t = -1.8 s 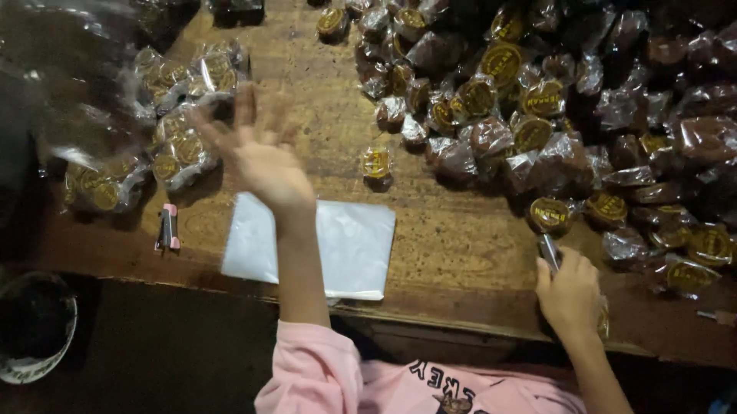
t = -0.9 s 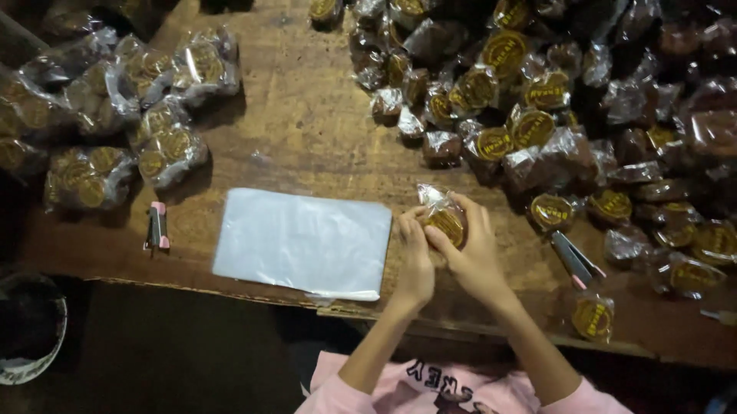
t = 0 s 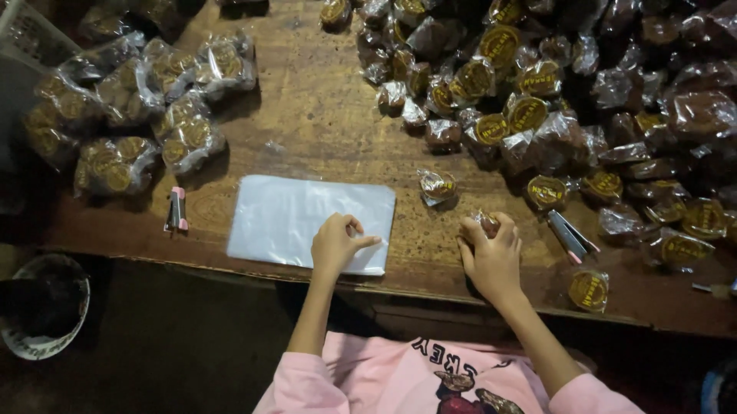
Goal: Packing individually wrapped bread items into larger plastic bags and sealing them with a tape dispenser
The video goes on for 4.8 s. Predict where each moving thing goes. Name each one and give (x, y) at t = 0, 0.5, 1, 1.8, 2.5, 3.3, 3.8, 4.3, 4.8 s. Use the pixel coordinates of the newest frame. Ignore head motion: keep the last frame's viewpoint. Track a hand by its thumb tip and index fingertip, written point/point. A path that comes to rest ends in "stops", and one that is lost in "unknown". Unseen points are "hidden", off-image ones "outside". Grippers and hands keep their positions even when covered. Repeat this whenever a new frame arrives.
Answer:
clear plastic bag: hidden hidden hidden (312, 222) (409, 220) (425, 228) (430, 230) (431, 227) (431, 220)
small wrapped bread: (436, 186) (436, 186) (436, 186) (436, 186) (436, 186) (436, 186) (436, 186) (451, 202) (474, 182)
wrapped round bread: (485, 227) (485, 226) (484, 226) (484, 226) (475, 272) (439, 239) hidden hidden hidden
left hand: (377, 243)/(360, 236) (375, 243)/(361, 238) (374, 244)/(361, 237) (298, 214)/(305, 225) (424, 255)/(418, 250) (426, 277)/(434, 274) (442, 274)/(439, 232) (448, 267)/(439, 229) (441, 254)/(433, 220)
right hand: (461, 243)/(465, 223) (463, 244)/(466, 222) (463, 244)/(466, 222) (461, 240)/(468, 222) (479, 288)/(455, 255) (427, 254)/(427, 218) (436, 260)/(425, 249) (443, 220)/(447, 194) (469, 217)/(472, 169)

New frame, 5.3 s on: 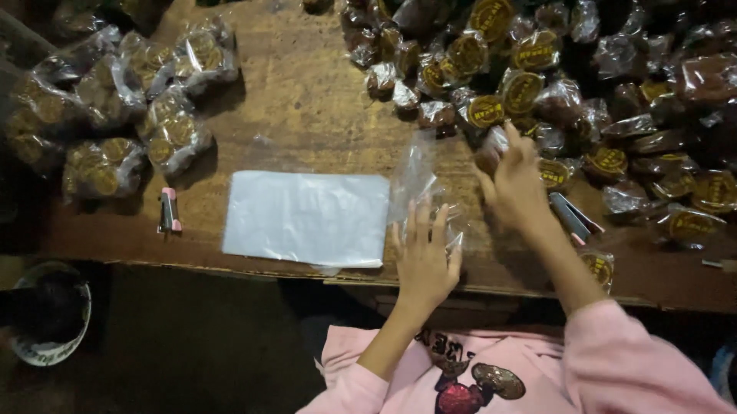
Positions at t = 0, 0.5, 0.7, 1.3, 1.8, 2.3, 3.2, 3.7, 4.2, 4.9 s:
clear plastic bag: (426, 213) (428, 217) (428, 217) (439, 220) (438, 218) (434, 217) (433, 207) (436, 218) (441, 211) (457, 232)
left hand: (457, 247)/(447, 207) (467, 243)/(468, 216) (470, 240)/(476, 211) (485, 253)/(455, 214) (441, 204)/(442, 183) (446, 213)/(450, 189) (452, 244)/(463, 206) (431, 247)/(427, 232) (436, 267)/(420, 246) (476, 308)/(469, 319)
right hand: (478, 172)/(507, 124) (470, 239)/(483, 213) (470, 230)/(467, 213) (505, 239)/(515, 234) (451, 276)/(449, 258) (494, 201)/(479, 220) (505, 154)/(522, 129) (488, 288)/(454, 271) (438, 230)/(455, 216) (448, 234)/(424, 183)

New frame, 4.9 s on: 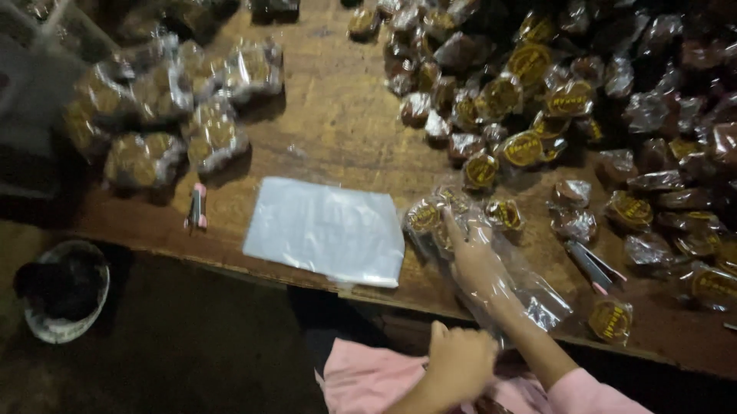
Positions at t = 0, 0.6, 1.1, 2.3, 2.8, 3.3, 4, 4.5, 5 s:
clear plastic bag: (478, 259) (497, 260) (483, 260) (457, 234) (458, 235) (463, 235) (460, 244) stops
wrapped round bread: (503, 214) (503, 214) (499, 215) (546, 329) (478, 252) (466, 253) (441, 253) hidden hidden
left hand: (489, 337)/(481, 348) (475, 240)/(477, 208) (458, 248)/(477, 218) (497, 285)/(496, 285) (429, 229)/(422, 220) (459, 289)/(431, 261) (470, 308)/(463, 297) (454, 252)/(456, 219) (453, 256)/(456, 224)
right hand: (468, 260)/(450, 207) (465, 239)/(475, 218) (478, 231)/(497, 211) (542, 322)/(513, 288) (464, 254)/(488, 241) (465, 261)/(479, 236) (457, 277)/(447, 244) (470, 265)/(468, 233) (460, 285)/(464, 232)

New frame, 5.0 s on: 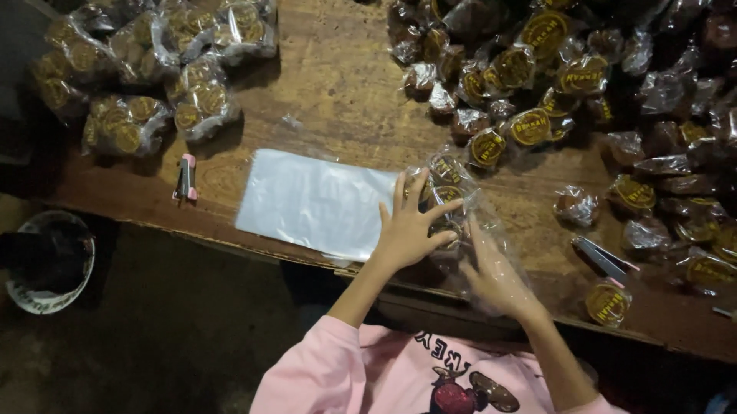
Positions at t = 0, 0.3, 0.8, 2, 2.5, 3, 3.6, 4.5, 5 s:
clear plastic bag: (461, 230) (459, 222) (467, 224) (469, 220) (467, 215) (471, 223) (472, 225) (494, 247) (495, 264)
wrapped round bread: (486, 147) (486, 147) (498, 173) (507, 236) (486, 208) hidden hidden hidden hidden
left hand: (456, 237)/(460, 204) (459, 236)/(462, 203) (456, 233)/(459, 199) (532, 272)/(536, 238) (535, 263)/(542, 231) (469, 228)/(486, 204) (470, 236)/(485, 209) (516, 238)/(523, 219) (481, 203)/(492, 229)
right hand: (460, 266)/(467, 213) (571, 211)/(592, 177) (503, 188)/(503, 162) (501, 251)/(506, 245) (500, 242)/(507, 233) (492, 244)/(507, 227) (463, 264)/(476, 238) (542, 227)/(539, 212) (501, 278)/(497, 266)

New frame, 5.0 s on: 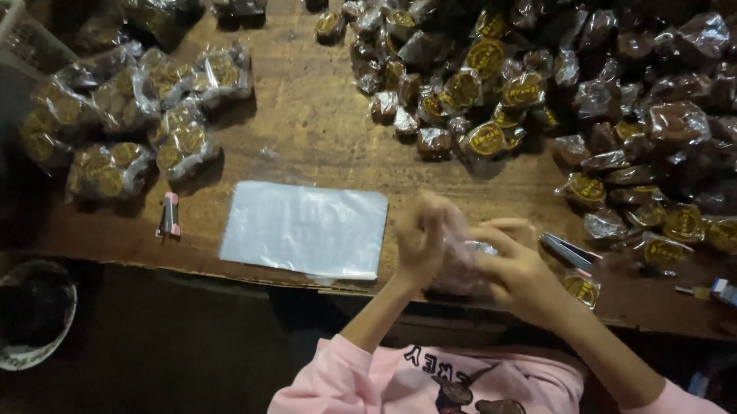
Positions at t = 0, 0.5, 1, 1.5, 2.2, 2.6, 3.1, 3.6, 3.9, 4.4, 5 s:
grey and pink stapler: (569, 253) (569, 253) (569, 253) (569, 253) (517, 181) (482, 174) (509, 187) (528, 254) (554, 259) stops
clear plastic bag: (463, 262) (478, 268) (477, 268) (476, 262) (468, 262) (469, 267) (475, 260) (145, 19) (115, 20) hidden hidden
left hand: (436, 203)/(453, 228) (485, 267)/(474, 253) (473, 259)/(470, 241) (473, 214)/(468, 209) (462, 212)/(459, 217) (464, 214)/(449, 203) (490, 240)/(438, 212) (221, 92)/(240, 88) (365, 257)/(344, 250) unknown
right hand: (468, 273)/(463, 262) (501, 262)/(511, 221) (492, 231)/(487, 262) (475, 217)/(480, 245) (530, 156)/(506, 159) (461, 167)/(475, 199) (519, 158)/(494, 192) (515, 268)/(529, 277) (539, 228)/(558, 213) (557, 28)/(591, 37) (537, 71)/(548, 85)

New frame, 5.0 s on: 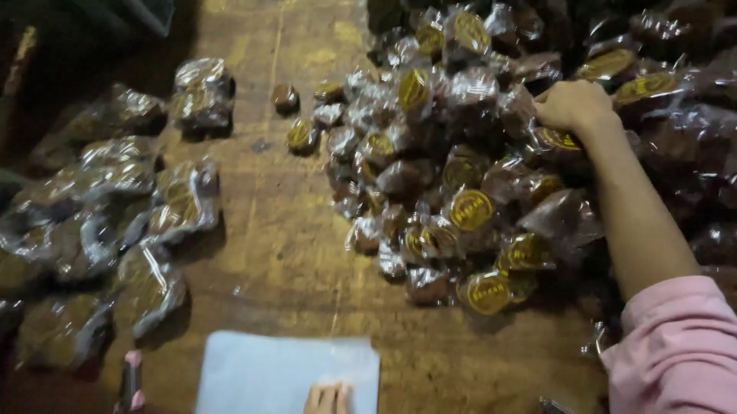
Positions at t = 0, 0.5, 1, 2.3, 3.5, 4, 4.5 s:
clear plastic bag: (294, 374) (326, 276) (332, 250) (413, 245) (414, 249) (416, 261) (418, 271)
wrapped round bread: hidden (437, 281) (429, 266) (491, 287) (445, 276) hidden hidden
wrapped round bread: hidden hidden hidden (517, 253) (517, 253) (517, 253) (560, 239)
left hand: (342, 393)/(348, 396) (330, 290)/(335, 305) (369, 249)/(361, 268) (434, 295)/(432, 295) (432, 307)/(434, 304) (436, 314)/(435, 281) (437, 302)/(431, 281)
right hand: (515, 99)/(528, 109) (518, 147)/(529, 128) (416, 280)/(428, 255) (484, 304)/(497, 261) (448, 278)/(443, 264) (457, 294)/(449, 284) (539, 234)/(566, 242)

